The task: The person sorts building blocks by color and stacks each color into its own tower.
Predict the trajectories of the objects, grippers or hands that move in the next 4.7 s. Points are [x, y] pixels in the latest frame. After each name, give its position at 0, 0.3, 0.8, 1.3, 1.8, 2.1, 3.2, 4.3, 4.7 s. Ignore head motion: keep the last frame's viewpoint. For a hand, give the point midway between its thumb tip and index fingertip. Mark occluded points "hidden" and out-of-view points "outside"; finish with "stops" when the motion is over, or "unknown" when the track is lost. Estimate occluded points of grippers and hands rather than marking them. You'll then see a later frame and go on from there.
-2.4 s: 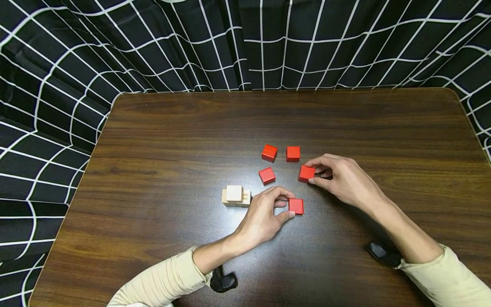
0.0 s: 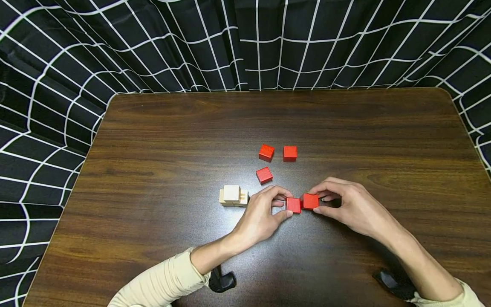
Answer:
right hand: [318, 203] [316, 206] [316, 208] [315, 209] [310, 206] [309, 200] [305, 167] [296, 151] [296, 152]

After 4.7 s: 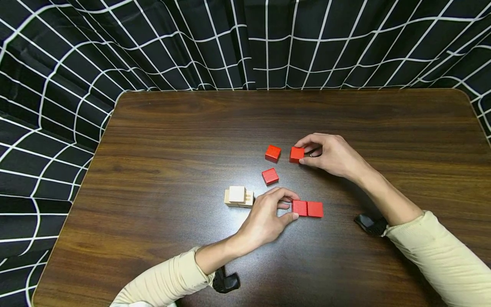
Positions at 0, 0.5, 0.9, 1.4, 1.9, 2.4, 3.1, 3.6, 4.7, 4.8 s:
red cube block: [297, 154] [297, 155] [300, 155] [304, 159] [309, 168] [311, 180] [309, 195] [305, 202] stops
right hand: [303, 154] [304, 154] [307, 155] [311, 159] [317, 167] [319, 180] [316, 197] [313, 204] [310, 208] [310, 209]

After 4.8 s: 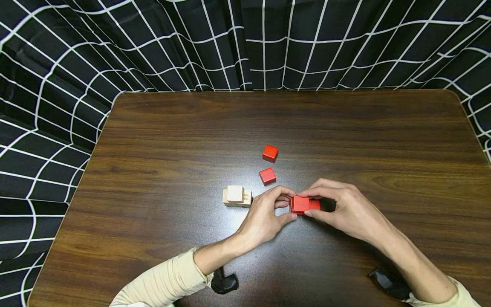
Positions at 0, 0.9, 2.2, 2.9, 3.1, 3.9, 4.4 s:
right hand: [307, 207] [307, 207] [302, 166] [289, 158] [287, 156] [275, 153] [274, 154]

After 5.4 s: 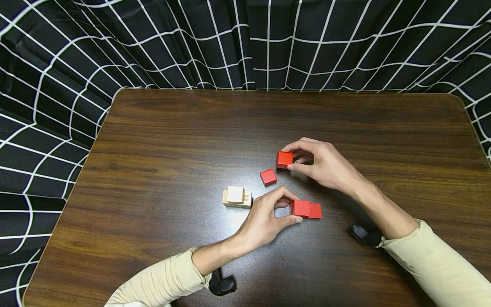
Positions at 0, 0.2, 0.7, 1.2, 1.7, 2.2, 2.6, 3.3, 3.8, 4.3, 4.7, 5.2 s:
red cube block: [285, 159] [290, 163] [305, 173] [314, 184] [319, 195] [319, 204] [319, 208] stops
right hand: [292, 160] [297, 164] [312, 173] [321, 186] [327, 198] [325, 207] [325, 210] [324, 212] [323, 210] [315, 189] [306, 174] [295, 166]

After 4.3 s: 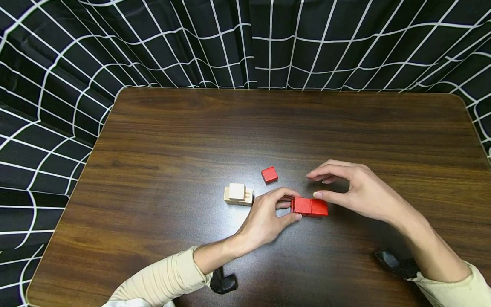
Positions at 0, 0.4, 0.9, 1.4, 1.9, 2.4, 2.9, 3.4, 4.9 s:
red cube block: [269, 175] [269, 175] [269, 175] [269, 175] [269, 175] [269, 174] [270, 173] [274, 172] [297, 175]
right hand: [316, 187] [307, 172] [297, 164] [288, 166] [279, 170] [275, 173] [276, 174] [280, 172] [306, 176]

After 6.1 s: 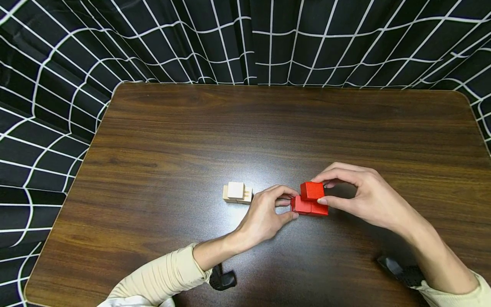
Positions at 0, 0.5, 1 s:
red cube block: [312, 191] [315, 197] [316, 202]
right hand: [323, 194] [324, 200] [324, 206]

